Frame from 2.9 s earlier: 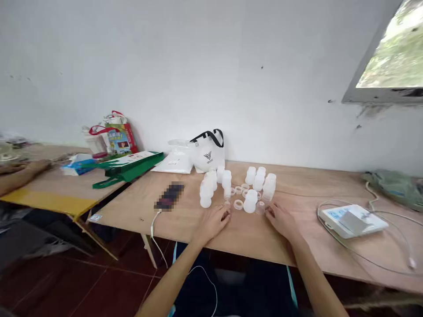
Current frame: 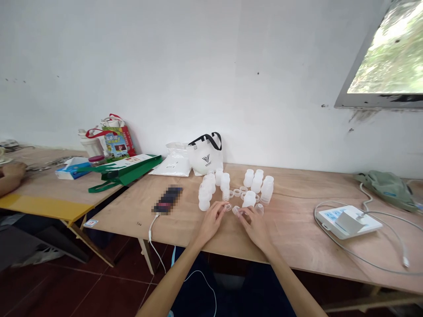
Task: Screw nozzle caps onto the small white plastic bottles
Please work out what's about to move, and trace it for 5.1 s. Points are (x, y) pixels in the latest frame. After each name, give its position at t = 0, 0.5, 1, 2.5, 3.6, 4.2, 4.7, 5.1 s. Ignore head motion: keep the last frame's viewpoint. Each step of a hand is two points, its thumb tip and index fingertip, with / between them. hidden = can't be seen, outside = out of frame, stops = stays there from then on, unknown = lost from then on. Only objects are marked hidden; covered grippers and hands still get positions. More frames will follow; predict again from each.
clear silicone nozzle: (227, 208) (237, 216) (235, 213) (237, 217) (237, 216) (236, 219) (236, 219) (236, 215)
left hand: (226, 208)/(230, 205) (237, 217)/(239, 212) (233, 212)/(231, 206) (237, 215)/(232, 224) (237, 215)/(232, 222) (237, 216)/(233, 223) (237, 216)/(232, 223) (236, 214)/(232, 218)

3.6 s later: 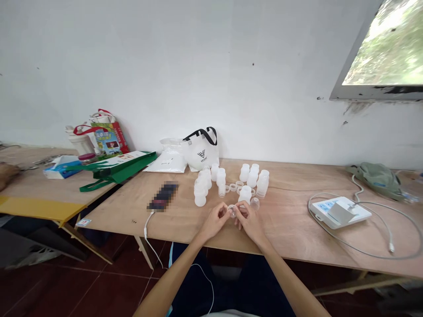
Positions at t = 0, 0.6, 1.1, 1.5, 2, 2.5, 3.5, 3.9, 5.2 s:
clear silicone nozzle: (232, 211) (232, 213) (232, 214) (231, 210) (228, 208) (228, 209) (224, 210) (223, 212) (227, 209)
white screw collar ring: (232, 210) (232, 213) (232, 213) (231, 209) (228, 208) (228, 209) (224, 209) (223, 211) (227, 209)
left hand: (232, 210)/(228, 217) (232, 211)/(229, 217) (232, 211)/(228, 218) (231, 209)/(228, 213) (227, 206)/(225, 209) (227, 207)/(224, 210) (224, 210)/(223, 207) (223, 214)/(222, 211) (229, 206)/(229, 209)
right hand: (233, 207)/(233, 210) (229, 213)/(233, 213) (229, 213)/(233, 214) (231, 210)/(233, 209) (231, 209)/(229, 209) (230, 210)/(229, 212) (227, 215)/(226, 216) (225, 218)/(226, 222) (230, 210)/(229, 216)

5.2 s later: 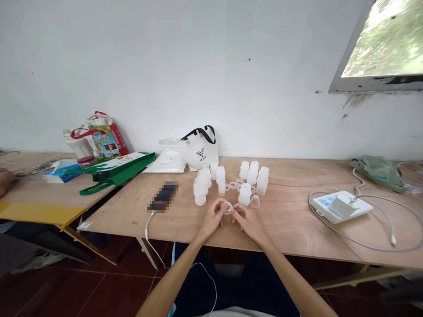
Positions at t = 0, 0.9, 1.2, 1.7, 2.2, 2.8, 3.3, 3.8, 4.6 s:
clear silicone nozzle: (227, 208) (223, 202) (225, 199) (221, 195) (222, 199) (222, 199) (218, 205) (219, 204) (222, 203)
white screw collar ring: (227, 208) (223, 202) (226, 200) (222, 195) (226, 200) (228, 200) (225, 206) (226, 205) (229, 203)
small white plastic bottle: (245, 195) (244, 195) (244, 197) (249, 198) (242, 209) stops
left hand: (229, 205)/(229, 207) (221, 198)/(223, 196) (228, 203)/(222, 189) (221, 196)/(223, 188) (229, 205)/(225, 195) (227, 208)/(224, 189) (226, 208)/(225, 196) (226, 211)/(226, 197) (229, 211)/(228, 196)
right hand: (230, 209)/(230, 214) (248, 199)/(249, 188) (244, 201)/(246, 193) (246, 201)/(247, 189) (237, 212)/(235, 201) (238, 213)/(238, 201) (234, 218)/(234, 205) (235, 218)/(236, 204) (238, 214)/(237, 204)

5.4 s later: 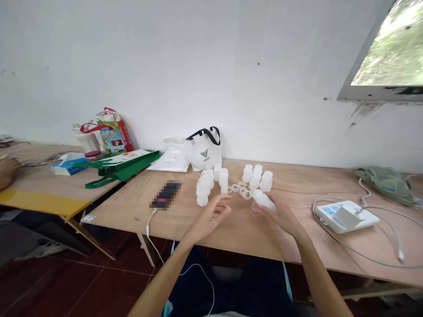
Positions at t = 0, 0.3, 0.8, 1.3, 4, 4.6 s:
white screw collar ring: (255, 194) (242, 198) (233, 204) (232, 202) hidden hidden
small white plastic bottle: (265, 201) (252, 206) (243, 211) (249, 211) (201, 172) (200, 171)
clear dome cap: (255, 207) (236, 211) (232, 218) (224, 201) hidden hidden
left hand: (230, 209)/(232, 199) (231, 215)/(232, 203) (235, 214)/(233, 211) (228, 202)/(226, 197) (195, 175)/(191, 170) (231, 220)/(234, 221)
right hand: (261, 203)/(261, 194) (248, 209)/(246, 198) (240, 216)/(236, 203) (246, 215)/(243, 199) (243, 218)/(238, 217) (237, 218)/(233, 215)

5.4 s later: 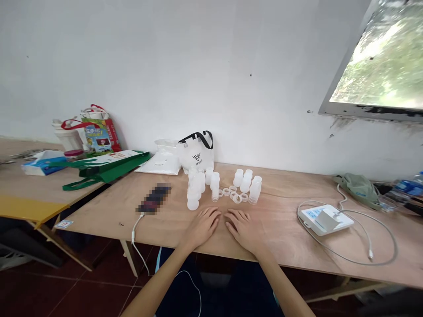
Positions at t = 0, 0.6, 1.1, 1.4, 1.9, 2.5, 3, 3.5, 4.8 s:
white screw collar ring: (237, 198) (237, 198) (237, 198) (233, 204) (221, 215) (221, 218) (223, 221) (224, 221) (228, 221)
white screw collar ring: (244, 197) (244, 197) (242, 198) (238, 201) (226, 209) stops
small white plastic bottle: (246, 183) (246, 183) (246, 183) (246, 183) (246, 183) (246, 183) (244, 186) (242, 186) (243, 216)
small white plastic bottle: (238, 178) (238, 178) (238, 178) (238, 178) (238, 178) (238, 178) (238, 178) (235, 179) (240, 202)
left hand: (218, 220)/(222, 215) (217, 219)/(222, 215) (217, 220)/(222, 216) (217, 220)/(222, 213) (221, 222)/(225, 211) (225, 229)/(227, 209) (222, 227)/(229, 219) (222, 229)/(225, 225) (229, 229)/(232, 226)
right hand: (227, 223)/(223, 217) (227, 223)/(223, 217) (237, 211)/(235, 201) (236, 214)/(232, 208) (236, 220)/(226, 216) (252, 199)/(247, 196) (242, 176)/(242, 172) (234, 175)/(236, 171) (252, 211)/(244, 212)

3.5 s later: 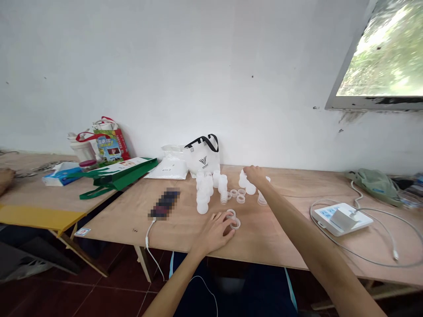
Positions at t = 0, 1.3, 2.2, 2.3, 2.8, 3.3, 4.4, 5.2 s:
small white plastic bottle: (251, 187) (255, 217) stops
small white plastic bottle: (243, 180) (251, 203) stops
clear silicone nozzle: hidden hidden (225, 197) (225, 197) (224, 196) (225, 197) (229, 200) (226, 211)
left hand: (234, 231)/(237, 227) (242, 231)/(244, 228) (233, 222)/(234, 220) (230, 216)/(232, 211) (227, 197)/(225, 190) (225, 195)/(223, 189) (231, 203)/(228, 198) (225, 211)/(226, 209)
right hand: (242, 177)/(243, 172) (264, 212)/(255, 214) (261, 211)/(263, 196) (267, 206)/(267, 194) stops

